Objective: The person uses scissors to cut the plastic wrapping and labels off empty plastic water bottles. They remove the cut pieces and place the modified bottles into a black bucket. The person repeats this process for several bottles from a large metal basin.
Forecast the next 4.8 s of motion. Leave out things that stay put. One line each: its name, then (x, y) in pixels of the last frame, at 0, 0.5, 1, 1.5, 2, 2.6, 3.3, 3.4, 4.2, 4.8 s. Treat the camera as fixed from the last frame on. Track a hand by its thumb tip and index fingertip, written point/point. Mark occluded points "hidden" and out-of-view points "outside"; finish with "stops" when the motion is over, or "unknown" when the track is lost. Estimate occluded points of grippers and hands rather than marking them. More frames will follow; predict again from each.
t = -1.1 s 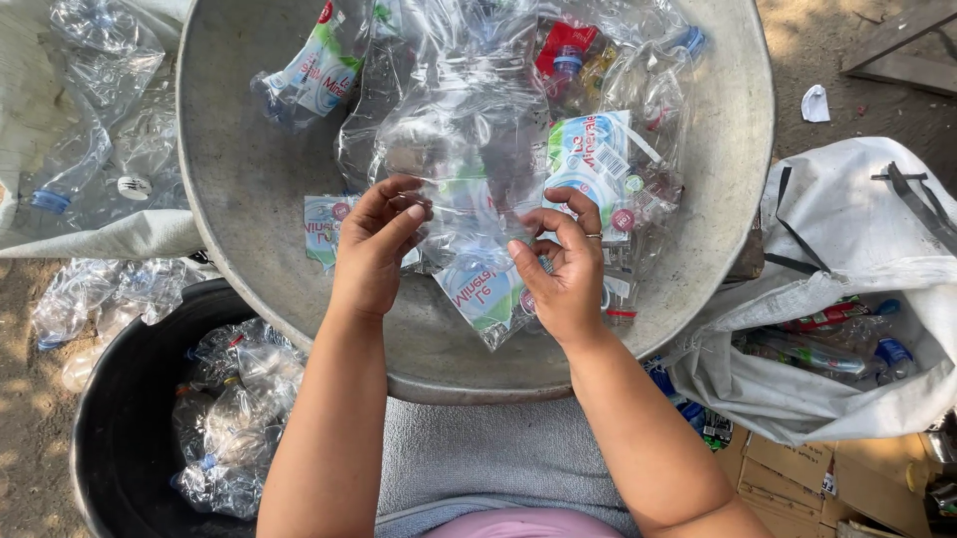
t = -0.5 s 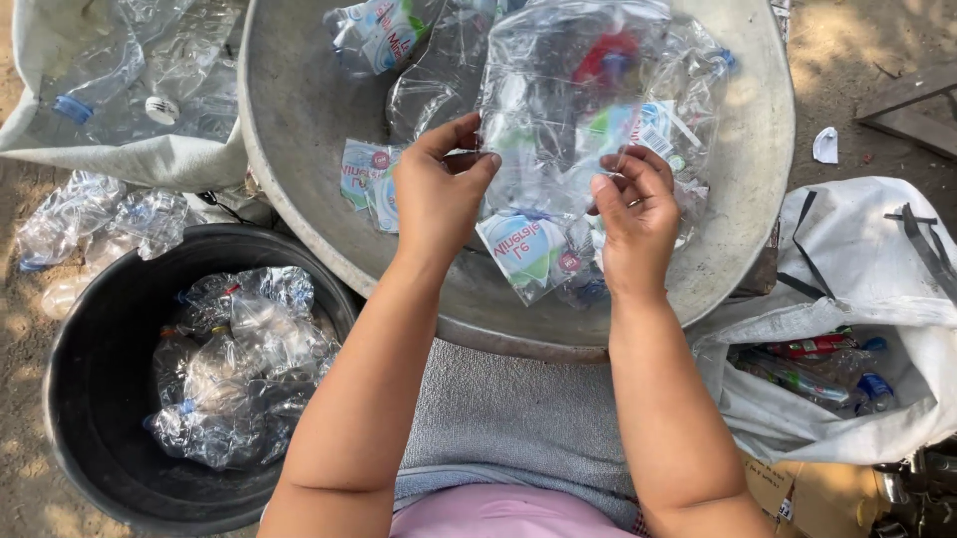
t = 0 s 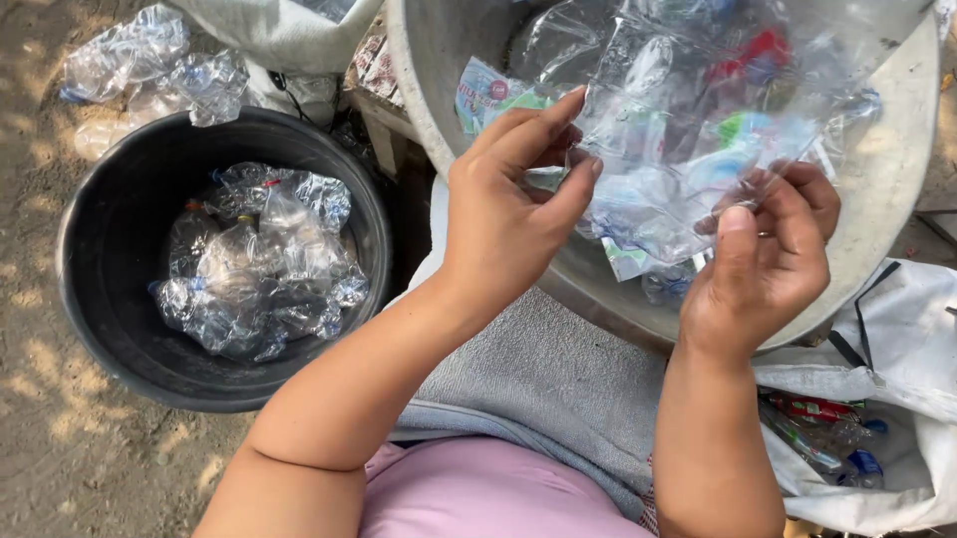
clear unlabeled plastic bottle: (695, 131) (306, 247) (271, 254) stops
white-handled scissors: (727, 268) (727, 268) (727, 268) (727, 268) (672, 268) (690, 261) (734, 252) (733, 267) (710, 258) (721, 252)
large clear bottle with Le Minerale label: hidden (620, 132) (620, 132) (620, 132) (620, 132) (620, 132) (615, 117) (610, 119) (637, 69) (620, 54)
loose Le Minerale label: (631, 251) (631, 251) (631, 251) (631, 251) (610, 227) (557, 155) (466, 127) stops
left hand: (590, 168)/(582, 98) (193, 355)/(158, 321) (193, 342)/(135, 315) (368, 299)/(344, 219) (610, 272)/(602, 219) (548, 188)/(545, 147) (614, 265)/(592, 241) (610, 269)/(594, 240) (588, 142)/(582, 108) (583, 124)/(586, 104)
right hand: (738, 215)/(754, 180) (297, 339)/(315, 300) (286, 360)/(310, 284) (479, 344)/(504, 264) (694, 287)/(706, 283) (715, 295)/(727, 293) (707, 264)/(715, 265) (703, 262)/(718, 261) (685, 256)/(695, 251) (657, 270)/(660, 253)

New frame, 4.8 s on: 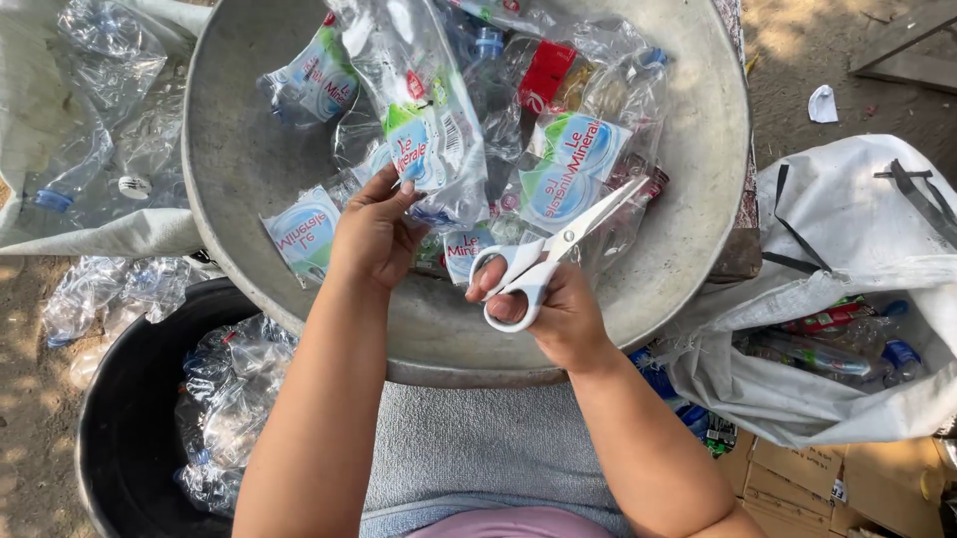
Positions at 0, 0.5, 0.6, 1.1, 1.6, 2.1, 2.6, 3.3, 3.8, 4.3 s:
white-handled scissors: (556, 248) (526, 264) (534, 264) (573, 234) (599, 234) (497, 270) (473, 274) (498, 257) (378, 288) (20, 474)
large clear bottle with Le Minerale label: (419, 105) (398, 134) (418, 137) (474, 146) (464, 135) (401, 112) (378, 97) (454, 112) (466, 105) (477, 90)
left hand: (405, 185)/(401, 166) (419, 194)/(434, 173) (433, 203)/(453, 188) (459, 209)/(456, 206) (481, 239)/(479, 206) (346, 187)/(345, 168) (358, 194)/(346, 178) (382, 166)/(368, 142) (396, 149)/(382, 116) (401, 146)/(390, 113)
right hand: (485, 303)/(486, 283) (510, 327)/(479, 288) (514, 323)/(486, 286) (543, 267)/(517, 255) (567, 267)/(535, 247) (471, 326)/(461, 293) (464, 306)/(461, 318) (483, 319)/(466, 286) (405, 361)/(274, 387) outside

